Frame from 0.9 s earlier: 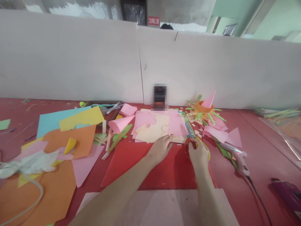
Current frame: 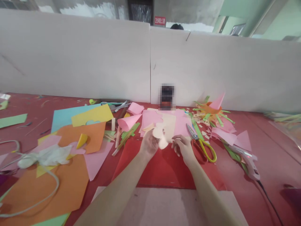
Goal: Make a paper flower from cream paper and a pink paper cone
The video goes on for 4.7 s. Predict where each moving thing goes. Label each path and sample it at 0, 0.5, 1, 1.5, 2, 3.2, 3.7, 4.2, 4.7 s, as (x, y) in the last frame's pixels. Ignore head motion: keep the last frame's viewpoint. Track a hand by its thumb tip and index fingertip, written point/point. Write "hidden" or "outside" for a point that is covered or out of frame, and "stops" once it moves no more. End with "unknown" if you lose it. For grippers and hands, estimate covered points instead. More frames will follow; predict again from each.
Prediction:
cream paper flower ring: (161, 136) (168, 143) (165, 144) (169, 144) (169, 147) (172, 155) (170, 161) (170, 161) (170, 164)
left hand: (156, 130)/(159, 129) (164, 135)/(166, 136) (165, 145)/(163, 144) (166, 142)/(171, 138) (166, 136)/(164, 131) (166, 136)/(170, 135) (167, 136)/(173, 142) (172, 146)/(172, 142) (174, 147)/(173, 146)
right hand: (174, 140)/(174, 140) (180, 136)/(176, 137) (173, 142)/(175, 129) (173, 139)/(174, 133) (175, 139)/(174, 141) (176, 141)/(180, 147) (170, 148)/(177, 154) (173, 146)/(176, 151) (174, 146)/(178, 151)

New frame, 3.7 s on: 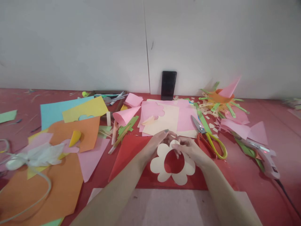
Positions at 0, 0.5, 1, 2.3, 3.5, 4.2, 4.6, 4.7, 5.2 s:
cream paper flower ring: (173, 163) (173, 162) (173, 165) (176, 171) (172, 165) (174, 158) (173, 166) stops
left hand: (169, 131)/(176, 137) (175, 142)/(175, 138) (178, 144)/(176, 142) (174, 142)/(174, 147) (173, 136)/(173, 147) (163, 125)/(172, 140) (177, 143)/(173, 141) (178, 144)/(174, 143) (174, 142)/(171, 145)

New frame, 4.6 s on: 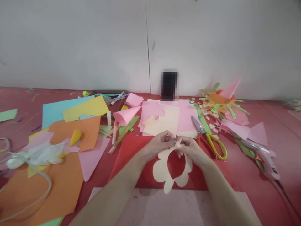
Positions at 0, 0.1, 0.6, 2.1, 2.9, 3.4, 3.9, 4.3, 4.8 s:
cream paper flower ring: (174, 166) (174, 166) (172, 165) (173, 165) (172, 164) (172, 164) (175, 157) (175, 134) (175, 132)
left hand: (178, 143)/(173, 141) (178, 144)/(175, 143) (175, 142)/(172, 145) (176, 138)/(174, 144) (179, 144)/(174, 146) (179, 145)/(173, 147) (176, 139)/(175, 143) (166, 129)/(166, 131) (159, 124)/(164, 127)
right hand: (175, 145)/(180, 149) (175, 145)/(180, 149) (175, 141)/(178, 151) (173, 147)/(179, 153) (177, 139)/(177, 144) (177, 141)/(179, 143) (181, 136)/(185, 140) (190, 129)/(184, 132) (188, 130)/(187, 130)

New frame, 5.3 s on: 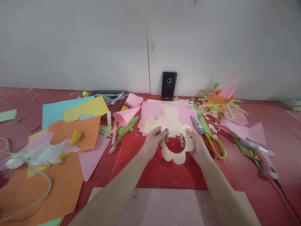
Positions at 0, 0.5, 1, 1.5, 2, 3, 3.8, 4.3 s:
cream paper flower ring: (175, 143) (170, 133) (172, 135) (172, 137) (172, 134) stops
left hand: (167, 129)/(165, 135) (158, 124)/(159, 130) (158, 125)/(162, 131) (162, 125)/(158, 135) (160, 125)/(157, 135) (160, 125)/(164, 130) stops
right hand: (187, 130)/(184, 133) (183, 130)/(177, 133) (185, 130)/(180, 133) (187, 129)/(182, 136) (184, 130)/(182, 134) (183, 131)/(181, 135) stops

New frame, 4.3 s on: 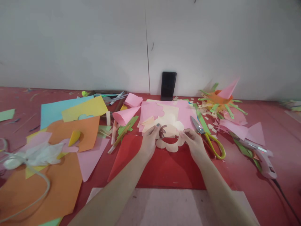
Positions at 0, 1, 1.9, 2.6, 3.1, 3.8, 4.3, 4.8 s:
cream paper flower ring: (170, 134) (170, 134) (170, 133) (169, 133) (168, 133) (167, 140) (168, 140) (170, 130)
right hand: (181, 132)/(182, 137) (181, 132)/(183, 138) (180, 132)/(181, 140) (181, 132)/(178, 136) (180, 133)/(179, 136) (178, 141)/(173, 139) (179, 142)/(175, 140) (181, 136)/(178, 137)

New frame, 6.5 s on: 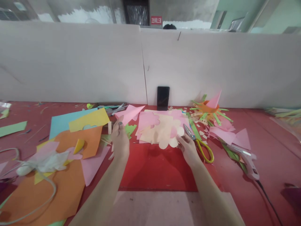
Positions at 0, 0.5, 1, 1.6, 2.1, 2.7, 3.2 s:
cream paper flower ring: (169, 132) (181, 127) (183, 126) (172, 126) (161, 146) (163, 157) (162, 159)
pink paper cone: (127, 116) (168, 149) (158, 154) (162, 148) stops
left hand: (122, 123)/(125, 118) (157, 144)/(157, 140) (146, 141)/(148, 137) (167, 155)/(157, 133) (143, 139)/(149, 132) (152, 142)/(151, 136) (153, 147)/(154, 141)
right hand: (178, 136)/(178, 137) (183, 133)/(183, 132) (183, 133)/(182, 130) (182, 142)/(180, 138) (176, 152)/(170, 152) (182, 152)/(176, 153) (170, 158)/(172, 156)

